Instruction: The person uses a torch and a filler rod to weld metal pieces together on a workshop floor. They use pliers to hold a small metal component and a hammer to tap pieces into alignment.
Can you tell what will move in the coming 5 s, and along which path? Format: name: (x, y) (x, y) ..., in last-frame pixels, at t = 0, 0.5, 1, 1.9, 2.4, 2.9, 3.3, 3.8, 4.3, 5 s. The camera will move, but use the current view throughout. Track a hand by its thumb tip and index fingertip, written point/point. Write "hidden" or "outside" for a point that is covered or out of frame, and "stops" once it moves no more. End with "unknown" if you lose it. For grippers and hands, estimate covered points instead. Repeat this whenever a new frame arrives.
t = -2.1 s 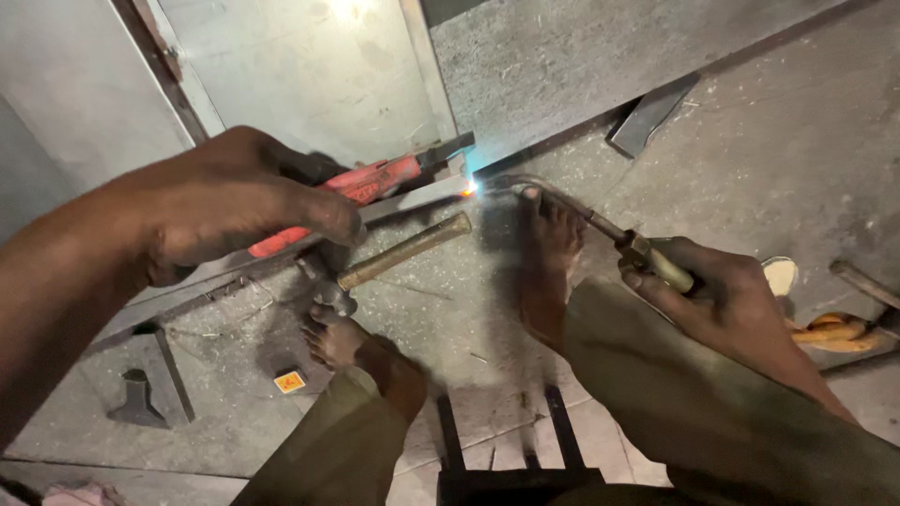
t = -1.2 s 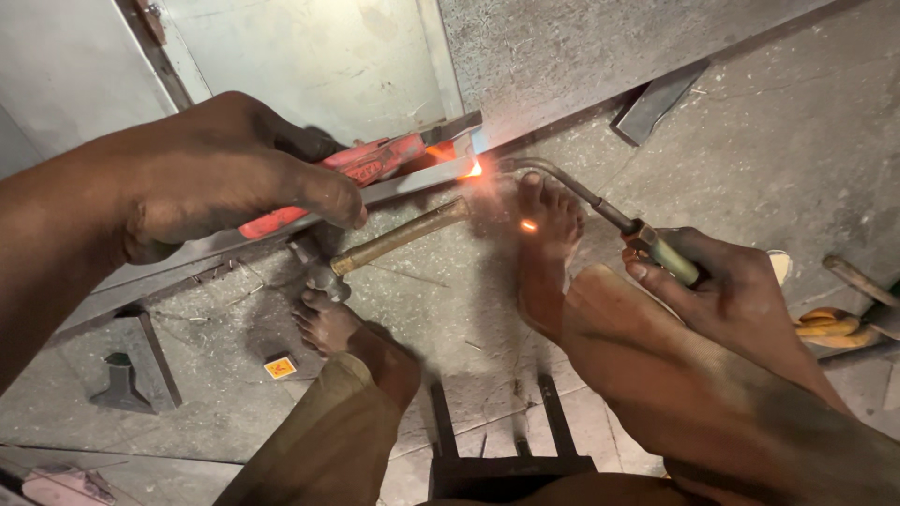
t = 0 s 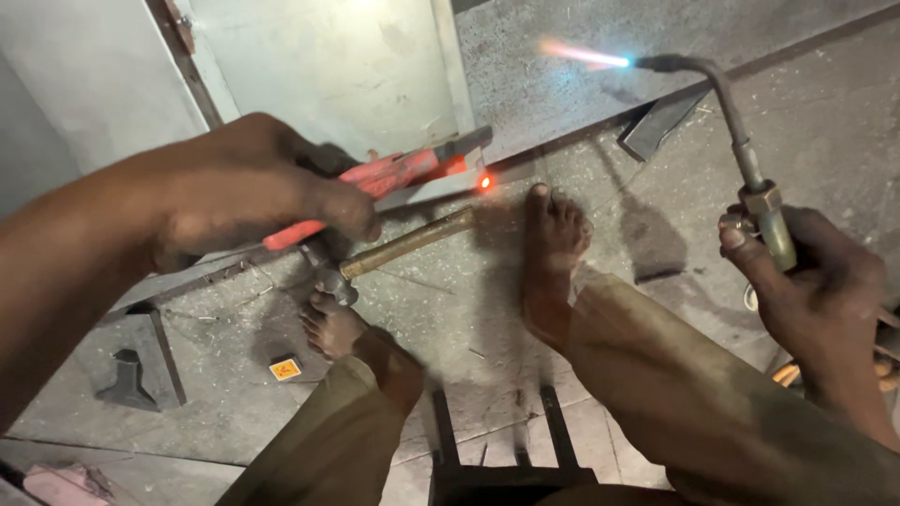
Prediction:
gas welding torch: (759, 200) (745, 200) (744, 195) (737, 192) (733, 191) (733, 163) (708, 186) (693, 194) stops
red-handled pliers: (401, 171) (374, 166) (365, 185) (362, 164) (364, 171) (429, 329) (479, 291) stops
short thin filler rod: hidden hidden hidden hidden hidden hidden hidden hidden (371, 247) (375, 149)
left hand: (358, 233)/(338, 228) (348, 223)/(308, 158) (308, 241)/(303, 182) (336, 211)/(332, 170) (329, 204)/(314, 179) (385, 343)/(374, 348) (420, 265)/(420, 246) (413, 266)/(408, 245) (329, 250)/(325, 234) (327, 176)/(311, 156)
right hand: (727, 236)/(743, 215) (717, 236)/(736, 211) (719, 237)/(740, 217) (712, 239)/(738, 221) (710, 234)/(730, 217) (709, 217)/(727, 206) (682, 245)/(700, 220) (676, 247)/(694, 229) (676, 257)/(709, 266) (685, 241)/(692, 208)

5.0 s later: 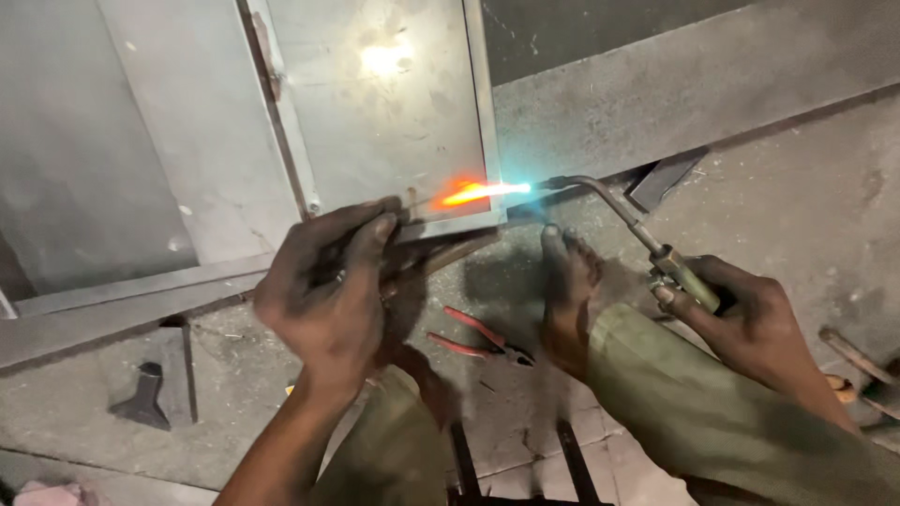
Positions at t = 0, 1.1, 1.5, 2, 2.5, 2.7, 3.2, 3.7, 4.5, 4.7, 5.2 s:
gas welding torch: (667, 260) (659, 260) (654, 260) (652, 262) (650, 261) (650, 262) (648, 261) stops
short thin filler rod: (426, 202) (465, 210) (463, 212) (463, 214) (461, 216) stops
left hand: (382, 223)/(370, 205) (414, 235)/(400, 220) (413, 235)/(399, 220) (418, 235)/(402, 221) (416, 234)/(401, 223) (411, 233)/(399, 221) (412, 232)/(397, 222) (411, 231)/(399, 218) stops
right hand: (666, 298)/(669, 270) (657, 297)/(657, 273) (651, 297)/(657, 280) (647, 292)/(651, 279) (647, 296)/(649, 278) (646, 294)/(650, 279) (644, 294)/(644, 295) (641, 289)/(643, 287) (641, 293)/(648, 286) (633, 297)/(648, 314) (634, 291)/(640, 276)

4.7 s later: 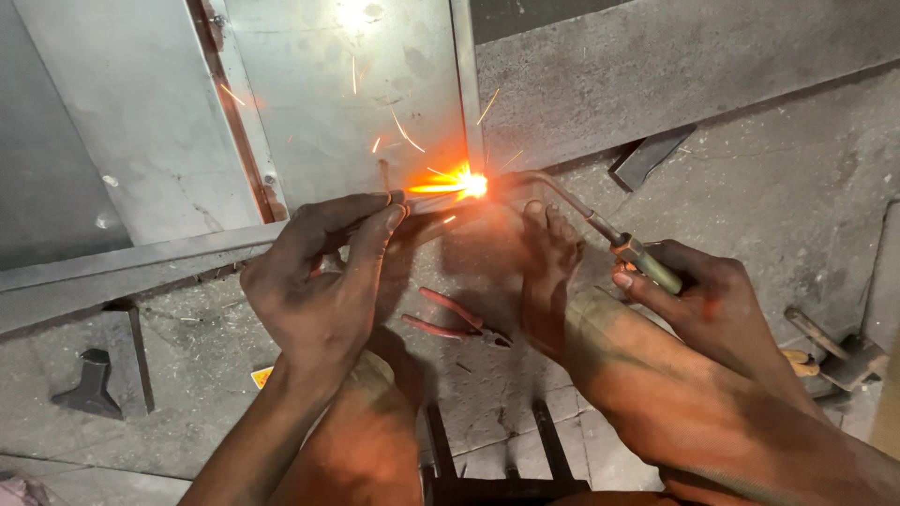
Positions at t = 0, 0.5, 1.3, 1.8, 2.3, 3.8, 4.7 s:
gas welding torch: (626, 246) (625, 247) (623, 247) (621, 247) (675, 241) (595, 241) (592, 240)
short thin filler rod: (432, 198) (432, 199) (427, 199) (428, 200) (411, 221) (449, 234) (450, 233)
left hand: (387, 212)/(373, 199) (388, 211)/(376, 196) (387, 212)/(374, 201) (387, 211)/(374, 200) (353, 249)/(328, 248) (444, 298)/(437, 302) (452, 294)/(432, 306)
right hand: (616, 282)/(630, 300) (617, 276)/(621, 260) (615, 273)/(625, 290) (616, 281)/(621, 265) (662, 277)/(667, 241) (593, 271)/(596, 252) (590, 268)/(592, 258)

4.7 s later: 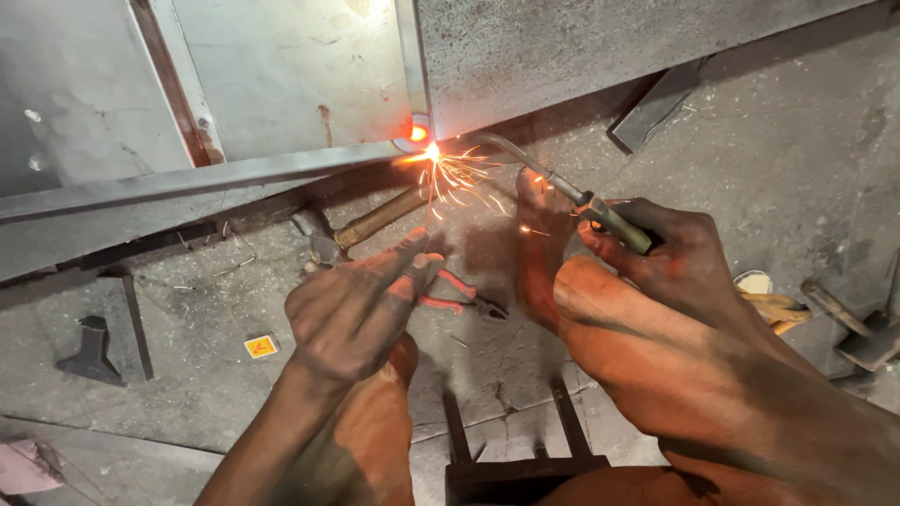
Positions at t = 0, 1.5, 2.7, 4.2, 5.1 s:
left hand: (432, 262)/(410, 275) (430, 257)/(406, 268) (426, 254)/(411, 254) (422, 250)/(409, 260) (418, 244)/(414, 251)
right hand: (589, 237)/(591, 226) (582, 239)/(582, 221) (588, 253)/(571, 272) (586, 245)/(583, 225) (578, 246)/(558, 257)

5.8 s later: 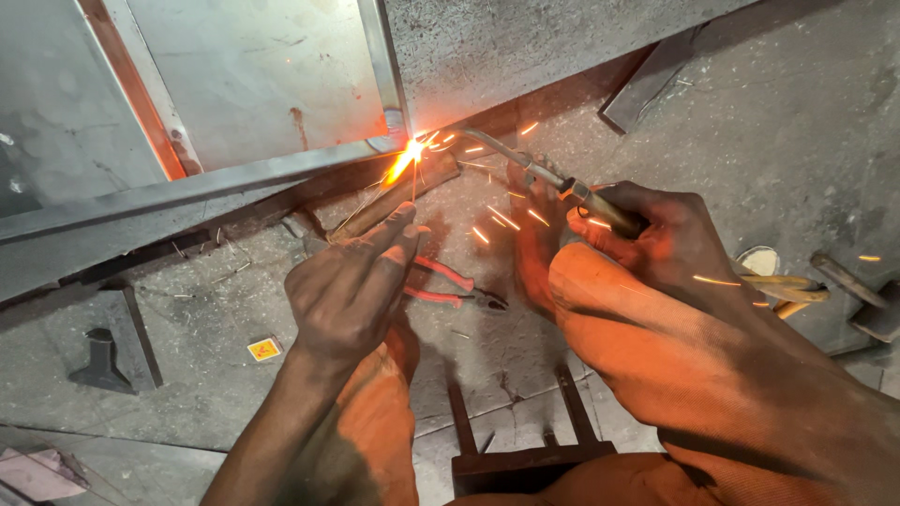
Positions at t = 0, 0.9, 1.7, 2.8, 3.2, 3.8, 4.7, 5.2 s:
gas welding torch: (574, 191) (581, 194) (828, 79) (468, 177) (464, 175) stops
framed sheet-metal panel: (135, 87) (135, 87) (176, 18) outside stops
short thin filler rod: (415, 180) (371, 205) hidden (324, 220) stops
left hand: (407, 236)/(403, 244) (395, 260)/(380, 260) outside (282, 320)/(273, 314) (273, 315)/(273, 315) (274, 311)/(255, 304) (272, 302)/(261, 311) (272, 301)/(273, 312)
right hand: (581, 246)/(551, 260) (588, 248)/(573, 265) (720, 132)/(749, 107) (488, 222)/(492, 189) (484, 223)/(485, 194) (476, 224)/(478, 191) (477, 226)/(489, 195) (485, 237)/(482, 191)

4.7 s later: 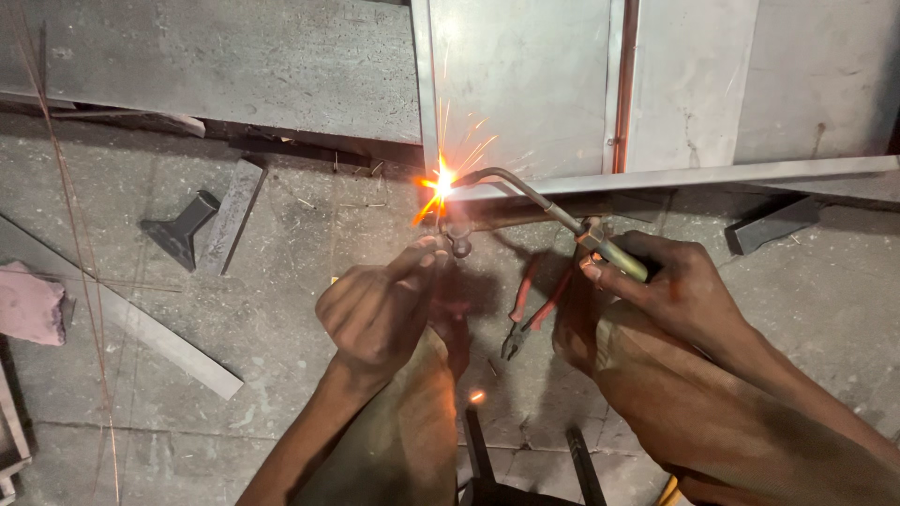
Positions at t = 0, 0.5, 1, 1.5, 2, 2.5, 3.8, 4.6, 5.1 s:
gas welding torch: (591, 236) (599, 235) (594, 236) (587, 235) (585, 234) (585, 236) hidden hidden (693, 218)
long copper-colored filler rod: (79, 246) (79, 246) (79, 246) (79, 246) (79, 246) (79, 246) (79, 246) (72, 316) (126, 233)
left hand: (436, 264)/(429, 268) (437, 263)/(431, 273) (443, 257)/(437, 253) (447, 253)/(432, 255) (443, 250)/(436, 250) (448, 253)/(436, 251) (261, 271)/(256, 253) (154, 312)/(174, 314) (399, 315)/(396, 312)

